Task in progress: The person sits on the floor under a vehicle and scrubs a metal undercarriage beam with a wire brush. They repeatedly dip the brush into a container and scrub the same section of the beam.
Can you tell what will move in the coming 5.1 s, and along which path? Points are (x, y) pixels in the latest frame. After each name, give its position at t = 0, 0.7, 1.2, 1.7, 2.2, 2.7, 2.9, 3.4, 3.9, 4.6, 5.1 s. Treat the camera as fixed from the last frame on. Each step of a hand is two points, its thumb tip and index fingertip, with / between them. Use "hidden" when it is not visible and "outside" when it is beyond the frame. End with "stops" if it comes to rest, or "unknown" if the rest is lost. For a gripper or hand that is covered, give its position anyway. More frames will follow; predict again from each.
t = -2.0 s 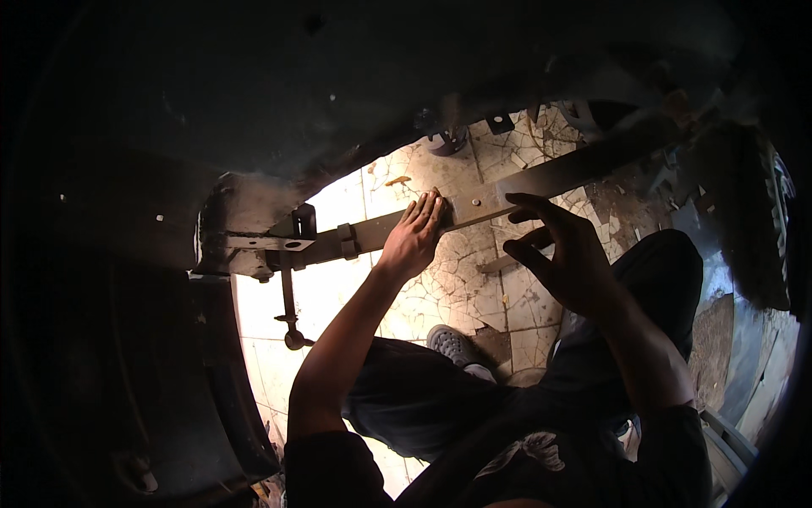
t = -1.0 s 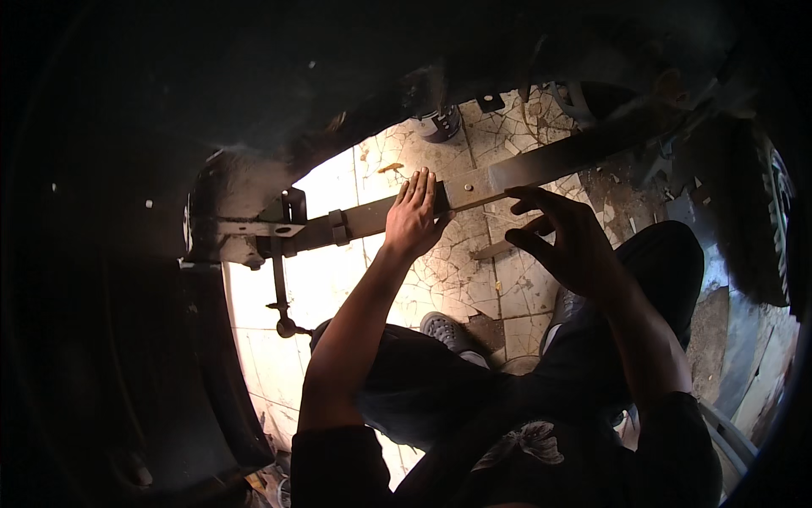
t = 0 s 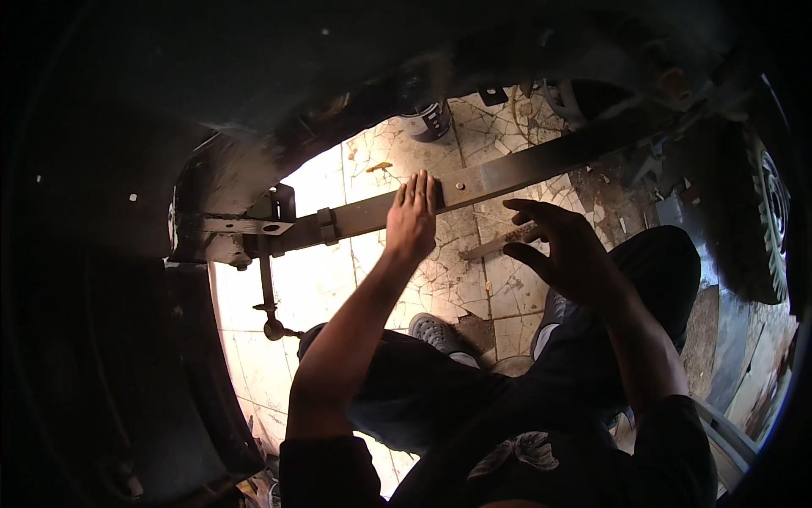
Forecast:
small folded piece of brown sandpaper: (433, 194) (412, 194) (418, 191) (408, 202) (405, 187) (430, 202) (440, 191) (440, 188) (446, 184) (450, 189) (449, 199)
left hand: (428, 232)/(425, 179) (415, 229)/(415, 193) (414, 191)/(419, 183) (402, 206)/(406, 191) (405, 195)/(412, 189) (431, 238)/(428, 203) (441, 227)/(437, 183) (424, 215)/(436, 171) (435, 209)/(443, 168) (444, 209)/(444, 175) (451, 213)/(451, 201)
right hand: (507, 254)/(511, 207) (492, 262)/(488, 214) (485, 267)/(482, 225) (516, 271)/(493, 254) (525, 263)/(516, 241) (540, 272)/(534, 256) (534, 257)/(529, 240) (504, 259)/(504, 239) (533, 232)/(501, 218) (541, 231)/(514, 177) (503, 287)/(491, 260)

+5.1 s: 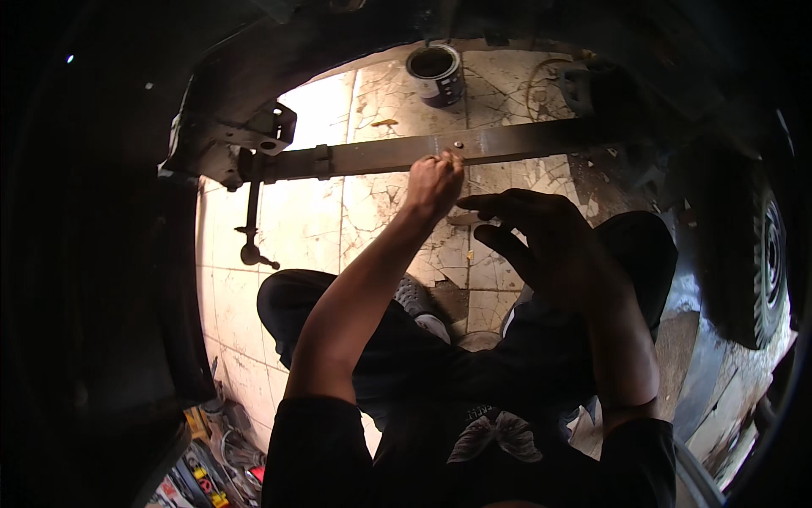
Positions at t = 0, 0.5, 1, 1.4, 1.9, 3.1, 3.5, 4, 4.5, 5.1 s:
small folded piece of brown sandpaper: (448, 157) (379, 187) (411, 192) (426, 210) (421, 224) (451, 203) (443, 209) (433, 235) (437, 227) (449, 238)
left hand: (448, 170)/(450, 160) (365, 194)/(375, 190) (394, 197)/(401, 191) (427, 226)/(436, 199) (417, 242)/(419, 200) (434, 227)/(440, 196) (434, 236)/(440, 202) (428, 256)/(425, 245) (432, 241)/(419, 231) (446, 248)/(432, 243)
right hand: (484, 231)/(476, 203) (386, 189)/(383, 163) (416, 179)/(418, 178) (432, 203)/(435, 201) (437, 220)/(436, 209) (461, 222)/(461, 210) (455, 223)/(450, 208) (444, 238)/(439, 223) (446, 228)/(445, 220) (460, 235)/(455, 228)

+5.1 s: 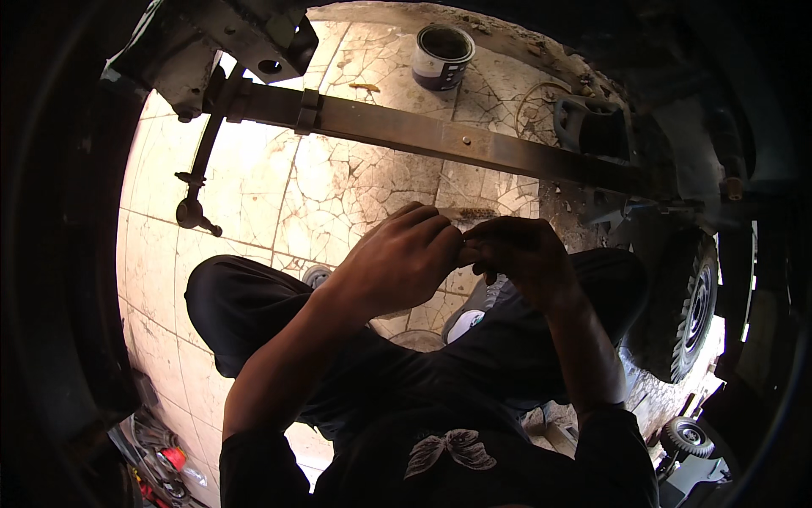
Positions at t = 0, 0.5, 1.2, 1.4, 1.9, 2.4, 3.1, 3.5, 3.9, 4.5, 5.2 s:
small folded piece of brown sandpaper: (463, 246) (468, 244) (468, 246) (470, 253) (459, 243) (470, 258) (464, 251) (460, 254) (465, 263) (491, 211) (482, 183)
left hand: (458, 257)/(447, 249) (471, 258)/(463, 247) (470, 258)/(453, 254) (470, 262)/(453, 258) (450, 252)/(446, 244) (463, 257)/(464, 251) (459, 241)/(458, 260) (455, 233)/(469, 256) (458, 245)/(469, 270) (435, 208)/(427, 233) (321, 97)/(302, 119)
right hand: (478, 246)/(465, 234) (475, 243)/(468, 234) (479, 244)/(467, 240) (483, 246)/(469, 243) (475, 248)/(463, 236) (482, 252)/(479, 243) (479, 251)/(470, 237) (466, 271)/(464, 250) (473, 275)/(471, 257) (495, 215)/(489, 201) (485, 183)/(480, 175)

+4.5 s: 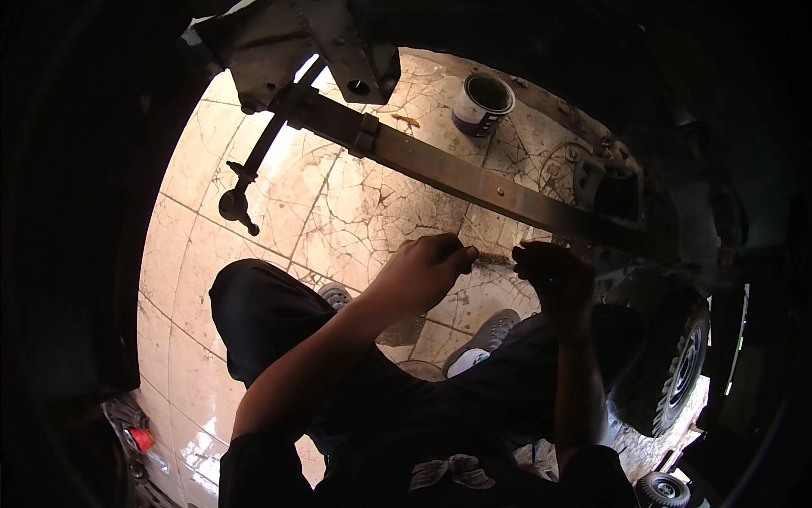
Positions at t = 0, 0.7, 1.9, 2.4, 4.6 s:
small folded piece of brown sandpaper: (520, 258) (515, 233) (386, 134) (412, 136) (411, 144)
left hand: (474, 249)/(460, 270) (374, 122)/(348, 139) (375, 139)/(361, 145) (378, 141)/(359, 146) (374, 147)/(357, 148)
right hand: (523, 262)/(519, 249) (519, 233)/(514, 225) (389, 139)/(388, 131) (405, 141)/(408, 130) (406, 152)/(409, 142)

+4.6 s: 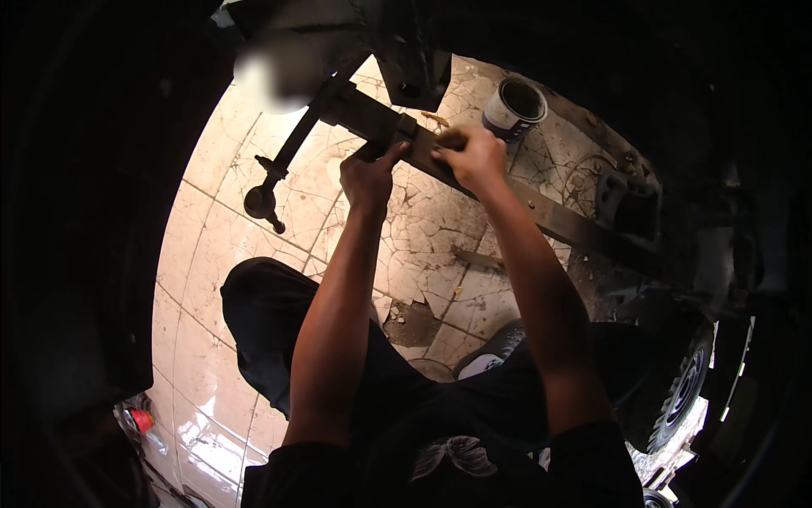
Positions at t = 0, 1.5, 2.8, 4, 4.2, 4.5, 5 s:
small folded piece of brown sandpaper: (444, 145) (450, 141) (437, 128) (451, 138) (449, 135) (497, 164) (472, 150)
left hand: (407, 145)/(387, 144) (400, 134)/(389, 141) (399, 130)/(371, 135) (402, 132)/(376, 134) (397, 136)/(370, 138) (407, 132)/(379, 134) (400, 133)/(369, 135)
right hand: (438, 153)/(442, 143) (438, 153)/(446, 140) (430, 139)/(439, 127) (439, 143)/(457, 133) (437, 143)/(455, 131) (482, 168)/(495, 158) (466, 153)/(477, 140)

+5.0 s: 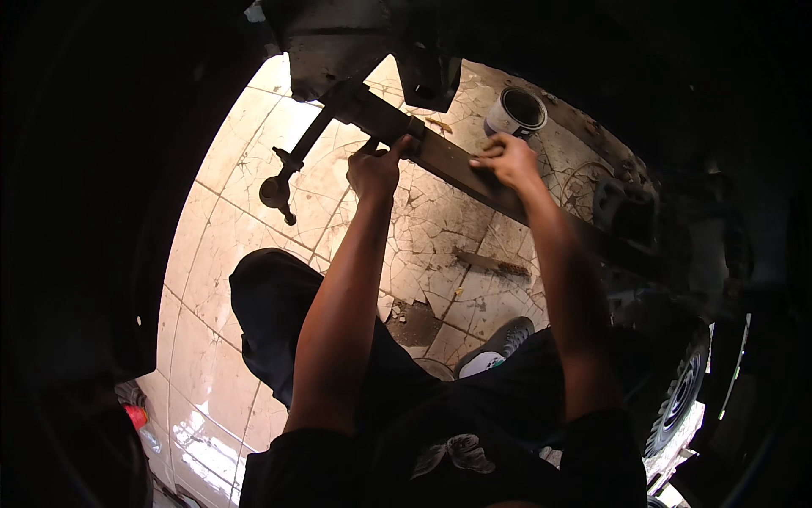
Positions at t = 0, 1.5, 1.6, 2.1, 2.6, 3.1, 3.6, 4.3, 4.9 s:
small folded piece of brown sandpaper: (482, 157) (461, 243) (456, 240) (451, 234) (443, 160) (442, 156) (442, 156) (456, 168) (468, 171)
left hand: (415, 137)/(384, 138) (457, 244)/(458, 233) (451, 244)/(451, 234) (440, 227)/(440, 216) (435, 189)/(444, 144) (431, 194)/(448, 143) (411, 181)/(449, 142) (426, 203)/(459, 160) (443, 200)/(474, 156)
right hand: (476, 160)/(487, 149) (469, 237)/(467, 231) (461, 238)/(457, 230) (453, 231)/(452, 221) (455, 231)/(459, 216) (460, 235)/(468, 219) (540, 209)/(549, 200) (530, 180)/(531, 195) (529, 177)/(530, 198)

